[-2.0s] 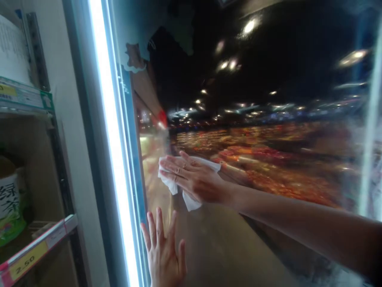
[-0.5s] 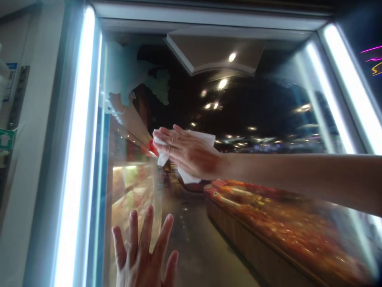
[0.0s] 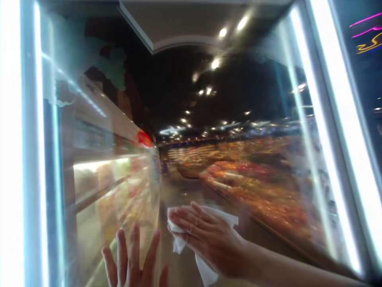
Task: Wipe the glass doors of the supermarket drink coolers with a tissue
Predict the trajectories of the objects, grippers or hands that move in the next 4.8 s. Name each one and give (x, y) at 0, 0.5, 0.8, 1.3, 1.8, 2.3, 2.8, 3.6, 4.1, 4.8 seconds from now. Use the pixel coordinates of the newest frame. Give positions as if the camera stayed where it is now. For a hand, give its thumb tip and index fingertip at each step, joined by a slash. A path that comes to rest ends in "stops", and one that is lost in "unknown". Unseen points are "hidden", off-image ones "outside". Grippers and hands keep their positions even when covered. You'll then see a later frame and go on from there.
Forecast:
white tissue: (202, 238) (277, 282) (310, 283) (297, 265) (285, 285) (159, 275) outside outside outside outside
right hand: (192, 224)/(169, 215) (259, 260)/(257, 237) (289, 257)/(298, 232) (277, 266)/(283, 239) outside/(267, 264) outside/(141, 265) outside outside outside outside

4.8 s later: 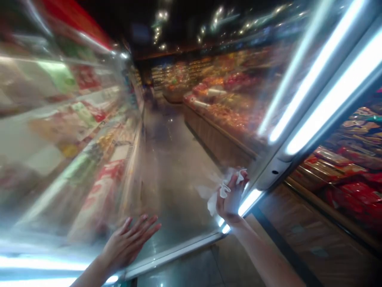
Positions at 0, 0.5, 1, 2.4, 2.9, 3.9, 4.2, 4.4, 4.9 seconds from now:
white tissue: (226, 193) (203, 205) (182, 216) (178, 176) (212, 182) (174, 166) (148, 179) (136, 181) (121, 197)

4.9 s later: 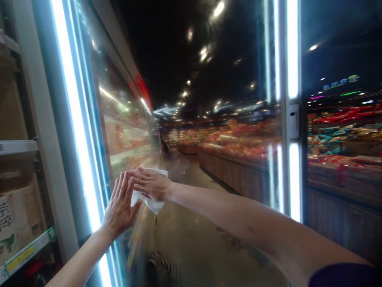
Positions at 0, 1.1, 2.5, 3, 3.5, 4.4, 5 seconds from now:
white tissue: (149, 187) (193, 155) (134, 168) (140, 241) (161, 221) (239, 209) (154, 193)
left hand: (140, 199)/(134, 178) (200, 176)/(209, 155) (142, 185)/(146, 167) (152, 243)/(155, 223) (165, 248)/(176, 231) (237, 219)/(251, 217) (158, 205)/(167, 190)
right hand: (139, 187)/(126, 180) (227, 181)/(233, 160) (174, 173)/(170, 151) (169, 216)/(163, 195) (210, 233)/(225, 217) (243, 231)/(259, 217) (194, 213)/(199, 193)

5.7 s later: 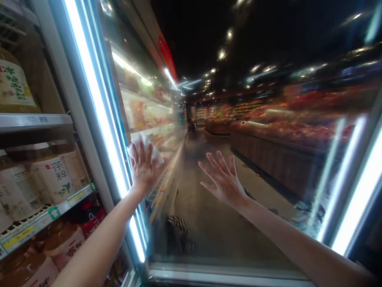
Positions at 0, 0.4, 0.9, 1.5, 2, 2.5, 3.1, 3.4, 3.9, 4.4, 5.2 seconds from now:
white tissue: (144, 153) (142, 139) (136, 135) (181, 69) (252, 2) outside outside outside outside (194, 3) (135, 19)
left hand: (154, 167)/(152, 151) (153, 156)/(152, 138) (143, 151)/(145, 127) (195, 89)/(196, 54) (250, 23)/outside (265, 2)/outside outside outside (225, 8)/outside (205, 17)/outside (155, 39)/(136, 17)
right hand: (202, 182)/(200, 163) (197, 173)/(197, 156) unknown

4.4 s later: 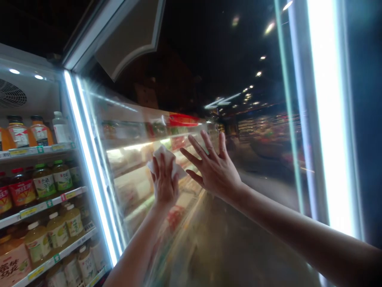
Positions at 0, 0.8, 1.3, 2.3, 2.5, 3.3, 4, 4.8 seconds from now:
white tissue: (165, 165) (134, 170) (125, 165) (179, 154) (195, 144) (168, 166) (149, 185) (120, 191)
left hand: (174, 171)/(170, 155) (145, 178)/(136, 166) (137, 173)/(125, 162) (193, 169)/(188, 148) (208, 161)/(203, 137) (183, 182)/(170, 165) (163, 199)/(151, 186) (131, 197)/(117, 191)
right hand: (186, 170)/(181, 147) (165, 180)/(158, 161) (151, 180)/(144, 161) (211, 170)/(202, 145) (233, 171)/(222, 142) (227, 204)/(225, 177) (182, 205)/(182, 185) (184, 203)/(181, 186)

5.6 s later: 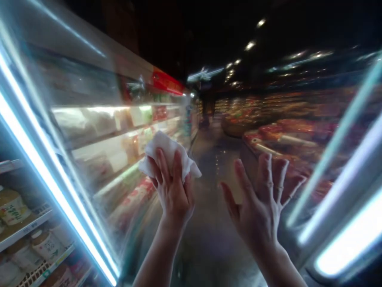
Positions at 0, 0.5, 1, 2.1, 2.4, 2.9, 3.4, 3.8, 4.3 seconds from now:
white tissue: (168, 159) (201, 161) (205, 201) (108, 175) (96, 178) (98, 179) (161, 206) (191, 209) (214, 228)
left hand: (189, 184)/(180, 161) (221, 193)/(220, 169) (215, 203)/(213, 182) (123, 185)/(111, 171) (113, 188)/(93, 178) (117, 192)/(97, 184) (178, 215)/(166, 201) (208, 224)/(201, 204) (226, 231)/(231, 212)
right hand: (221, 184)/(235, 164) (241, 201)/(260, 183) (243, 208)/(261, 191) (149, 192)/(148, 174) (138, 192)/(137, 174) (143, 197)/(140, 180) (187, 221)/(186, 205) (223, 228)/(221, 210) (245, 227)/(256, 212)

